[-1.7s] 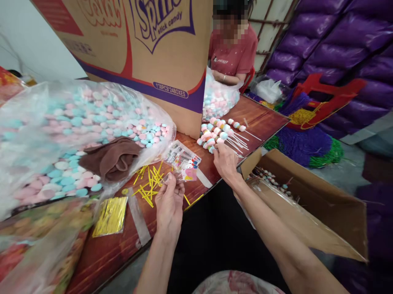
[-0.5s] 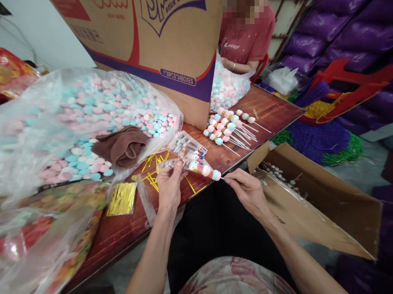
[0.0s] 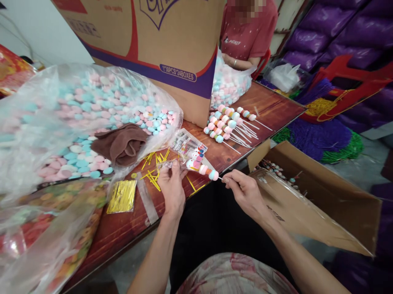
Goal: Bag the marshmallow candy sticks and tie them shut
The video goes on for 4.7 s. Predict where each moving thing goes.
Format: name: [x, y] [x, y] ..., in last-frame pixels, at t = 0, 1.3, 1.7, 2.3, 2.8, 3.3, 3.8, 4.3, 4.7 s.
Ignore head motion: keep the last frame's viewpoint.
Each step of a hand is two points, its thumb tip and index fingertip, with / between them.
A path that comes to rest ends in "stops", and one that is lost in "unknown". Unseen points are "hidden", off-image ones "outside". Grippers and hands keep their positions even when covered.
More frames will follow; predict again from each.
pastel marshmallow candy stick: [203, 170] [201, 173] [197, 175] [196, 173] [195, 170] [193, 174] [190, 173] [188, 173] [181, 167]
clear printed candy bag: [178, 166] [181, 169] [179, 168] [184, 163] [186, 162] [178, 165] stops
left hand: [179, 160]/[179, 163] [185, 162]/[184, 167] [187, 162]/[188, 164] [193, 164]/[195, 169] [204, 168]/[206, 168] [177, 154]/[186, 158] [184, 157]/[192, 163] [184, 158]/[193, 166] [191, 160]/[194, 166]
right hand: [226, 177]/[222, 184] [224, 181]/[217, 184] [219, 185]/[212, 186] [210, 188]/[208, 191] [212, 184]/[204, 184] [213, 184]/[208, 187] [210, 182]/[208, 190] [207, 184]/[204, 191] [203, 183]/[201, 190]

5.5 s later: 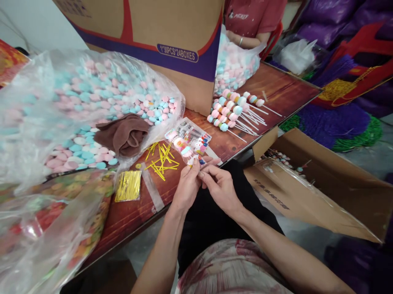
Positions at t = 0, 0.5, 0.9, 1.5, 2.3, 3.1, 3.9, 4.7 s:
pastel marshmallow candy stick: [185, 149] [176, 150] [171, 152] [124, 174] [151, 163] [165, 153] [166, 156] [180, 154]
clear printed candy bag: [184, 149] [176, 150] [171, 152] [124, 174] [151, 163] [165, 153] [166, 156] [180, 154]
gold twist tie: hidden hidden hidden hidden [170, 146] [162, 170] [169, 175] [186, 180]
left hand: [203, 158]/[210, 157] [190, 158]/[197, 157] [191, 166]/[198, 162] [141, 188]/[143, 191] [155, 176]/[155, 179] [167, 170]/[163, 171] [168, 170]/[168, 174] [183, 172]/[180, 171]
right hand: [201, 172]/[204, 183] [198, 175]/[199, 185] [191, 171]/[195, 183] [170, 180]/[170, 187] [176, 156]/[172, 157] [166, 167]/[173, 172] [170, 174]/[175, 176] [188, 175]/[181, 177]

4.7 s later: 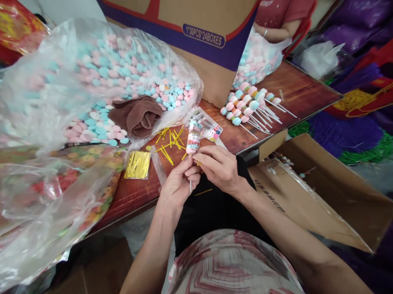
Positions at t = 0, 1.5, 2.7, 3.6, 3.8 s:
clear printed candy bag: hidden hidden [204, 123] [207, 136] [213, 137]
left hand: [194, 157]/[191, 155] [174, 151]/[174, 150] [203, 128]/[203, 130] [217, 132]/[209, 134] [213, 129]/[210, 133]
right hand: [200, 159]/[192, 160] [212, 190]/[206, 192] [225, 146]/[218, 147] [225, 130]/[229, 144] [232, 130]/[235, 147]

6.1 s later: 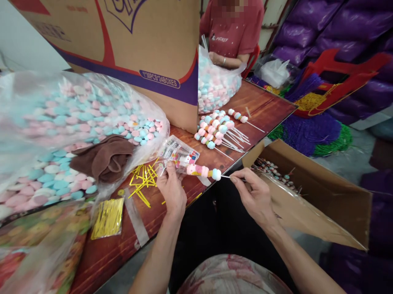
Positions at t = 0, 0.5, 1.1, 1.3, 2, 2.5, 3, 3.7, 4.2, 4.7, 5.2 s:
pastel marshmallow candy stick: [203, 171] [198, 176] [190, 171] [188, 170] [187, 169] [190, 167] [187, 169] [177, 166] [169, 170] [114, 191] [123, 187]
clear printed candy bag: [174, 167] [174, 172] [183, 165] [182, 163] [180, 163] [182, 160] [182, 164] [179, 168] [168, 171] [108, 194] [118, 189]
left hand: [170, 160]/[171, 159] [168, 163]/[169, 164] [189, 165]/[195, 166] [190, 165]/[197, 169] [185, 164]/[195, 167] [190, 171]/[190, 174] [190, 174]/[192, 183] [192, 176]/[195, 174] [186, 186]/[190, 180] [125, 210]/[131, 213] [125, 206]/[126, 210]
right hand: [233, 177]/[230, 182] [226, 182]/[225, 190] [211, 186]/[207, 191] [208, 187]/[204, 193] [207, 191]/[206, 200] [211, 191]/[208, 195] [208, 191]/[206, 197] [199, 193]/[194, 197] [188, 190]/[190, 198] [152, 205]/[155, 215] [152, 177]/[152, 181]

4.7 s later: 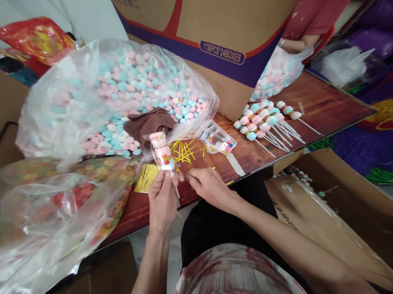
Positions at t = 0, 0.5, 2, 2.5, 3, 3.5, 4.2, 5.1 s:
pastel marshmallow candy stick: [162, 153] [165, 153] [219, 148] [231, 149] [226, 146] [237, 186] [282, 162] hidden
clear printed candy bag: [162, 153] [165, 153] [219, 148] [231, 149] [226, 146] [237, 186] [282, 162] hidden
gold twist tie: hidden hidden [220, 168] [226, 166] [227, 163] [243, 162] [271, 176] hidden
left hand: [175, 170]/[176, 175] [170, 168]/[168, 172] [219, 165]/[214, 171] [227, 165]/[222, 164] [226, 162]/[224, 166] [226, 151]/[242, 163] [270, 172]/[273, 178] [232, 152]/[234, 153]
right hand: [189, 175]/[190, 184] [190, 151]/[188, 155] [222, 166]/[227, 170] [223, 165]/[228, 167] [233, 168]/[224, 168] [247, 160]/[245, 167] [269, 185]/[265, 189] [238, 152]/[237, 155]

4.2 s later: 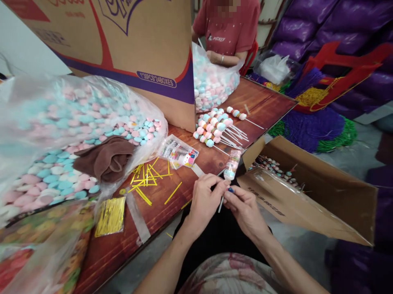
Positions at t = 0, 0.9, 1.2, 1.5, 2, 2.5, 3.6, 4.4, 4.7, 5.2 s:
pastel marshmallow candy stick: [203, 139] [203, 139] [203, 139] [203, 139] [203, 139] [207, 156] [205, 169] [204, 174] stops
clear printed candy bag: hidden [185, 161] [193, 166] [188, 172] [185, 167] [177, 163] [174, 168] stops
left hand: [224, 179]/[227, 184] [188, 168]/[192, 168] [188, 169]/[193, 168] [187, 165]/[187, 168] [176, 162]/[175, 167] [163, 162]/[164, 164] [170, 161]/[169, 166] [172, 161]/[170, 161] stops
right hand: [226, 191]/[225, 195] [193, 168]/[195, 170] [196, 167]/[202, 173] [200, 164]/[205, 180] [214, 148]/[215, 150] [223, 165]/[220, 167] [231, 173]/[227, 175] [231, 177]/[226, 179] [229, 178]/[226, 181] [227, 179]/[222, 181]

